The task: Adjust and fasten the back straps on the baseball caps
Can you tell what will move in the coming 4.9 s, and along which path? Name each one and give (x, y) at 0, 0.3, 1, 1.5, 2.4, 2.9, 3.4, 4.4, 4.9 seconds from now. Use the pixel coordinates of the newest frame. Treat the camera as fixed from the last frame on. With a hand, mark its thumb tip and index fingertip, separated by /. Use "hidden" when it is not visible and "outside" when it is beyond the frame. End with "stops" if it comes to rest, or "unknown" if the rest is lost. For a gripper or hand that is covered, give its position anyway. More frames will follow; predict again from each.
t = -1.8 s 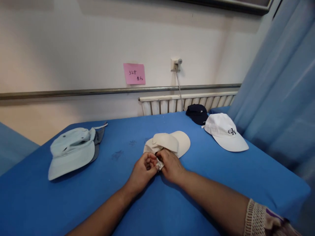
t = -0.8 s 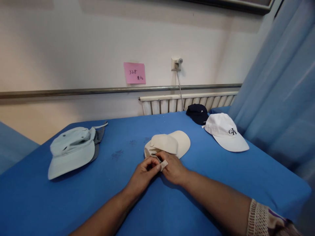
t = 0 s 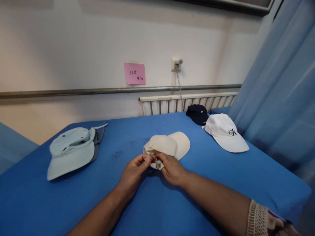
beige baseball cap: (167, 146) (166, 145) (166, 146) (163, 146) (163, 149) (160, 152) (160, 152) (141, 141) (63, 148)
left hand: (153, 159)/(154, 159) (157, 171)/(158, 163) (158, 170)/(160, 167) (150, 168)/(152, 168) (156, 177)/(156, 176) (125, 158)/(126, 157) (145, 161)/(145, 152) (140, 157)/(140, 152) (45, 167)/(42, 164)
right hand: (162, 166)/(154, 157) (164, 165)/(156, 156) (160, 167)/(155, 160) (159, 171)/(154, 166) (155, 178)/(158, 167) (164, 168)/(164, 161) (181, 141)/(183, 140) (154, 175)/(153, 172) (156, 177)/(155, 176)

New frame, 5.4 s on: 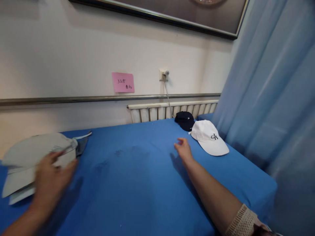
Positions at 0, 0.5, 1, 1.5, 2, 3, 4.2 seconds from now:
white CK baseball cap: (208, 136) (206, 134) (170, 135) (142, 143) (149, 151) (154, 155) (155, 153)
left hand: (97, 157)/(93, 151) (149, 172)/(152, 170) (140, 164)/(131, 150) (128, 164)/(123, 154) (135, 170)/(136, 164) (148, 180)/(147, 181) (133, 165)/(136, 162)
right hand: (174, 145)/(177, 141) (208, 139)/(208, 137) (184, 141)/(182, 142) (161, 144)/(159, 145) (170, 144)/(165, 143) (146, 176)/(150, 181) (153, 172)/(152, 168)

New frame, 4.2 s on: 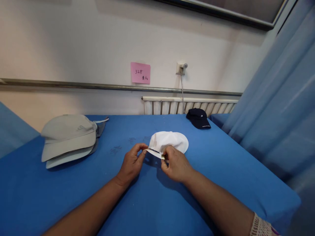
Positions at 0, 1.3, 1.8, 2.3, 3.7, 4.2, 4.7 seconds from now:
white CK baseball cap: (168, 142) (148, 140) (143, 148) (137, 156) (62, 130) stops
navy baseball cap: (198, 118) (198, 118) (198, 118) (198, 118) (198, 118) (198, 118) (190, 117)
left hand: (146, 151)/(148, 149) (137, 142)/(144, 136) unknown
right hand: (164, 161)/(163, 156) (172, 151)/(170, 142) (153, 165)/(147, 167) (159, 155)/(157, 156) (160, 155)/(161, 156) (199, 125)/(200, 124) (198, 127)/(199, 125)

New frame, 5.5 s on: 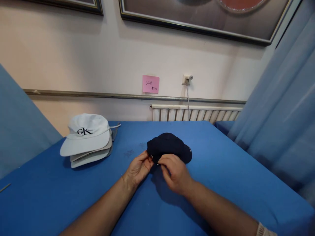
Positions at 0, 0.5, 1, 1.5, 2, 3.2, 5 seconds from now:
navy baseball cap: (167, 147) (172, 144) (173, 145) (173, 147) (173, 147) (172, 150) (140, 171)
left hand: (150, 153)/(151, 147) (151, 153)/(150, 150) (164, 166)/(167, 158) (158, 159)/(157, 151) (166, 167)/(166, 156) (159, 163)/(160, 162) unknown

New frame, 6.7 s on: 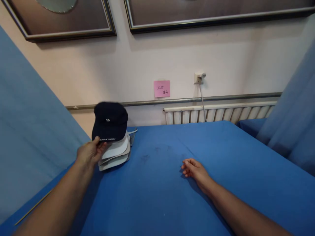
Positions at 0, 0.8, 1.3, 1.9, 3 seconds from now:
navy baseball cap: (110, 122) (106, 135) stops
left hand: (101, 138)/(99, 139) (149, 162)/(149, 162) (177, 160)/(177, 167) (133, 125)/(148, 146) (144, 121)/(153, 137)
right hand: (184, 160)/(183, 164) (178, 173)/(177, 172) (180, 159)/(179, 167) (240, 124)/(220, 138) (211, 115)/(202, 131)

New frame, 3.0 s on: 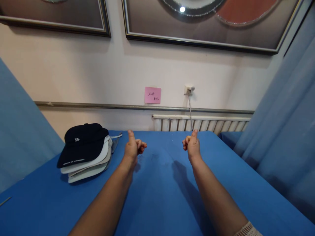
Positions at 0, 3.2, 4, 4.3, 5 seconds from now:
navy baseball cap: (83, 143) (159, 160) (152, 166) stops
left hand: (130, 131)/(138, 148) (132, 152)/(142, 149) (140, 162)/(143, 159) (146, 164)/(146, 158) (136, 162)/(132, 154)
right hand: (196, 130)/(187, 145) (170, 175)/(177, 153) (174, 172)/(166, 163) (171, 181)/(162, 174) (177, 180)/(169, 171)

